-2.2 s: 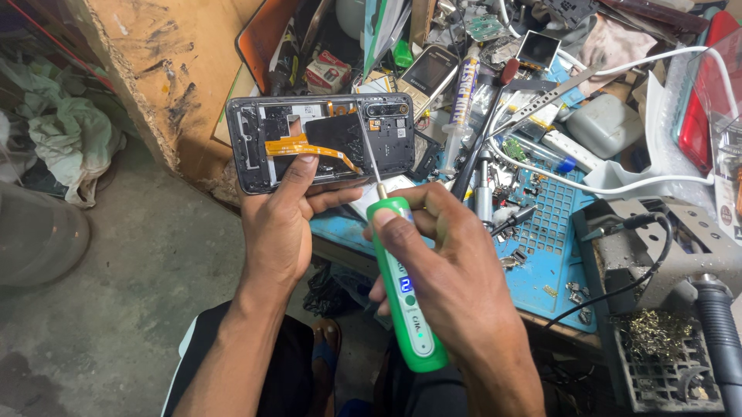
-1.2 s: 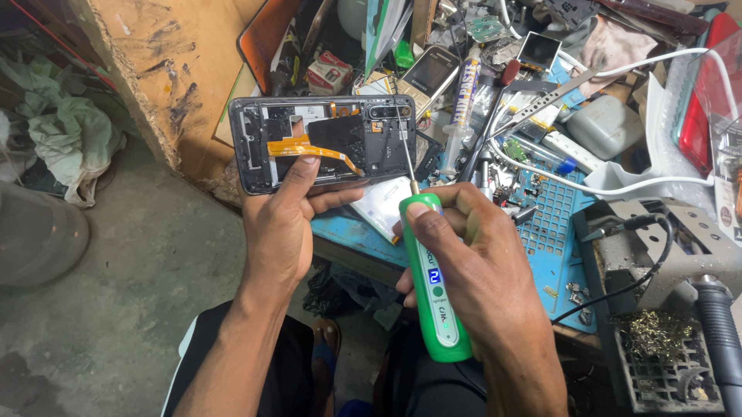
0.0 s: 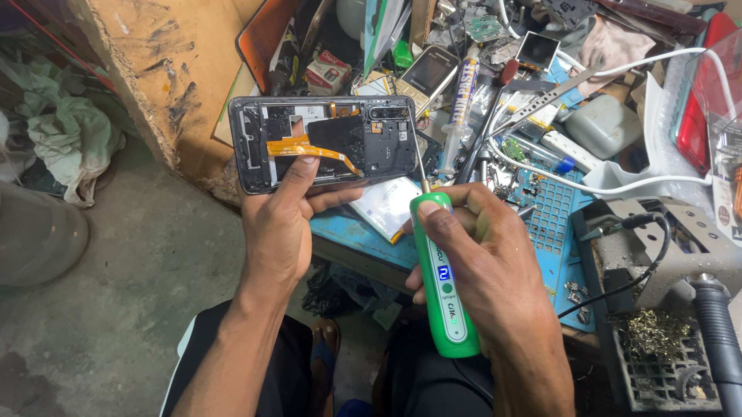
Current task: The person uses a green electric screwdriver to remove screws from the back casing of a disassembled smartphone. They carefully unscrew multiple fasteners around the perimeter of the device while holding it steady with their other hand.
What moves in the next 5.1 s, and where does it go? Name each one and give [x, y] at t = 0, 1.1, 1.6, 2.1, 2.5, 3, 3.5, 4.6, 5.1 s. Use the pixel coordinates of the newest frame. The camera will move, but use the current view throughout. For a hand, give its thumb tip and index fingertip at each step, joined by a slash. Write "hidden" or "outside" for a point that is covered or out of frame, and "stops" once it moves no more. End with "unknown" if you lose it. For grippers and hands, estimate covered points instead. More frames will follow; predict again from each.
disassembled black smartphone: [323, 142] [325, 142] [332, 150] [362, 163] [369, 164] [375, 170] [379, 183] stops
green electric screwdriver: [443, 269] [443, 269] [462, 257] [446, 263] [447, 264] [450, 272] [457, 286] [466, 312] [469, 312]
left hand: [309, 158]/[311, 124] [312, 158]/[309, 125] [314, 160]/[318, 130] [354, 168]/[291, 113] [355, 177]/[320, 128] [348, 165]/[350, 149] [365, 147]/[353, 118] [357, 147]/[347, 160] [356, 144]/[346, 157]
right hand: [428, 204]/[424, 207] [429, 205]/[424, 195] [442, 202]/[457, 181] [420, 213]/[428, 195] [422, 213]/[431, 193] [410, 232]/[426, 201] [403, 265]/[423, 233] [411, 280]/[420, 250] [412, 276]/[426, 248]

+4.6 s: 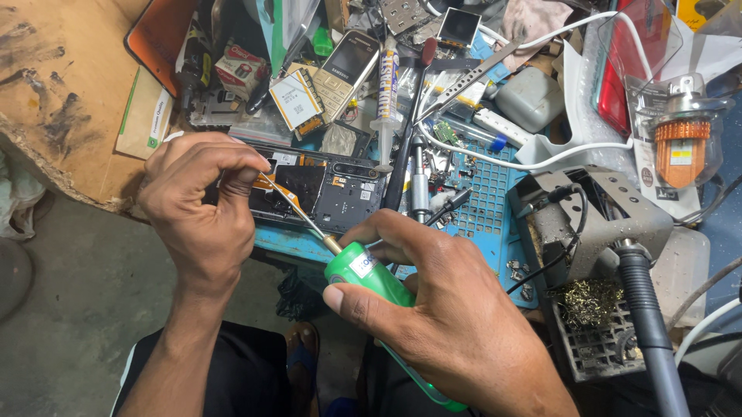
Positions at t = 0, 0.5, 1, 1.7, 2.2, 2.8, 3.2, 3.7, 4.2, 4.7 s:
disassembled black smartphone: [299, 186] [299, 186] [299, 186] [299, 186] [299, 186] [299, 186] [300, 191] [288, 169] [299, 183] [270, 168]
green electric screwdriver: [390, 315] [392, 314] [391, 315] [405, 300] [417, 278] [415, 279] [415, 277] [414, 255] [430, 241] [415, 246]
left hand: [269, 154]/[262, 168] [268, 150]/[261, 164] [263, 147]/[259, 162] [263, 172]/[251, 169] [326, 282]/[298, 251] [319, 242]/[294, 140] [322, 251]/[289, 137] [328, 229]/[237, 100] [242, 181]/[204, 106] [213, 165]/[238, 134]
right hand: [325, 291]/[344, 255] [324, 288]/[350, 252] [325, 290]/[353, 254] [350, 263]/[364, 233] [375, 224]/[390, 195] [373, 225]/[388, 198] [376, 220]/[393, 198] [363, 203]/[401, 173] [401, 193]/[435, 159] [404, 180]/[402, 149]

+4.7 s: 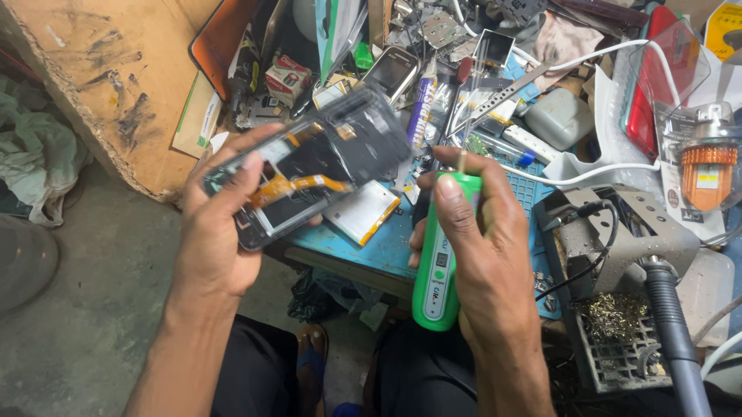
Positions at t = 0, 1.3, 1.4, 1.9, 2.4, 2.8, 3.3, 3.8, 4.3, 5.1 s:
disassembled black smartphone: [308, 167] [257, 150] [257, 150] [258, 151] stops
green electric screwdriver: [445, 246] [419, 281] [414, 282] [418, 286] [415, 286] [413, 289] [414, 291] stops
left hand: [259, 160]/[281, 134] [192, 148]/[218, 120] [190, 146]/[219, 119] [174, 134]/[225, 122] [169, 135]/[225, 122] [157, 133]/[226, 122] stops
right hand: [440, 182]/[435, 155] [372, 250]/[390, 200] [372, 254]/[400, 218] [380, 261]/[405, 237] [375, 262]/[398, 234] [372, 263]/[397, 234] [371, 263]/[393, 236] stops

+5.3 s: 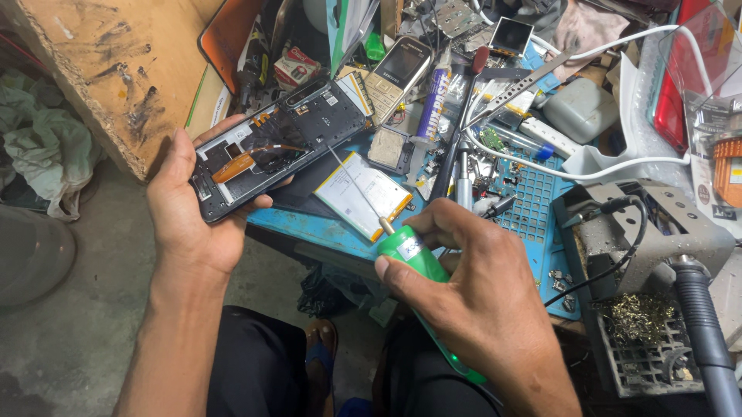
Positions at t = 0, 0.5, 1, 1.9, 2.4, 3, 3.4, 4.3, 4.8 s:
green electric screwdriver: [430, 297] [422, 302] [419, 305] [422, 302] [420, 303] [412, 310] [410, 311] stops
right hand: [386, 267]/[410, 237] [376, 274]/[399, 245] [374, 279]/[395, 247] [377, 272]/[398, 245] [374, 274]/[398, 245] [366, 280]/[388, 247] [361, 284]/[383, 249] [363, 287]/[384, 255] [358, 286]/[380, 256]

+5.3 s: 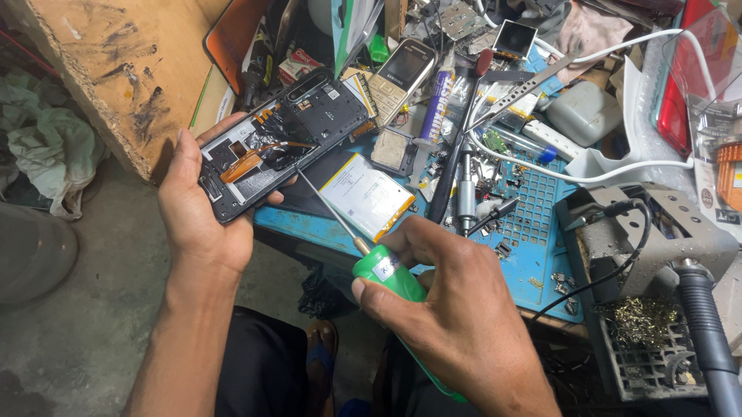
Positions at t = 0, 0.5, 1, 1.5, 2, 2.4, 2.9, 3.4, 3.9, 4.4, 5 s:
disassembled black smartphone: [281, 145] [281, 144] [281, 144] [281, 145] [281, 145] [283, 146] [283, 146] [282, 145] [282, 146] [303, 152] [305, 146]
green electric screwdriver: [409, 315] [408, 315] [409, 318] [404, 321] [400, 323] [400, 325] [391, 331] [397, 328] [388, 334] [402, 333] [409, 329]
left hand: [175, 131]/[243, 116] [175, 132]/[243, 116] [177, 133]/[240, 116] [176, 134]/[240, 116] [175, 132]/[240, 117] [178, 132]/[241, 117] [176, 135]/[237, 119] [176, 134]/[237, 118] [176, 135]/[236, 117] [198, 122]/[258, 112] [200, 124]/[260, 112]
right hand: [361, 288]/[382, 259] [362, 290]/[383, 268] [364, 292]/[386, 270] [355, 295]/[379, 269] [352, 295]/[374, 269] [350, 298]/[373, 267] [337, 307]/[361, 281] [346, 303]/[368, 278] [339, 318]/[365, 292] [351, 312]/[375, 291] [365, 304]/[390, 282]

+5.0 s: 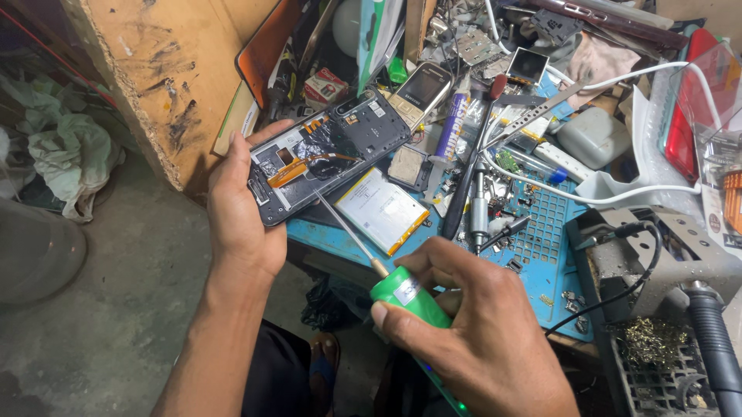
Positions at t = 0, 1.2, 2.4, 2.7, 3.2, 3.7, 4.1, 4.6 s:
green electric screwdriver: [423, 337] [435, 336] [438, 334] [438, 332] [439, 331] [446, 327] [453, 324] [456, 323]
right hand: [381, 311]/[404, 291] [390, 303]/[412, 280] [393, 300]/[416, 280] [396, 301]/[419, 279] [395, 298]/[418, 274] [406, 290]/[434, 267] [413, 287]/[433, 265] [418, 284]/[438, 263]

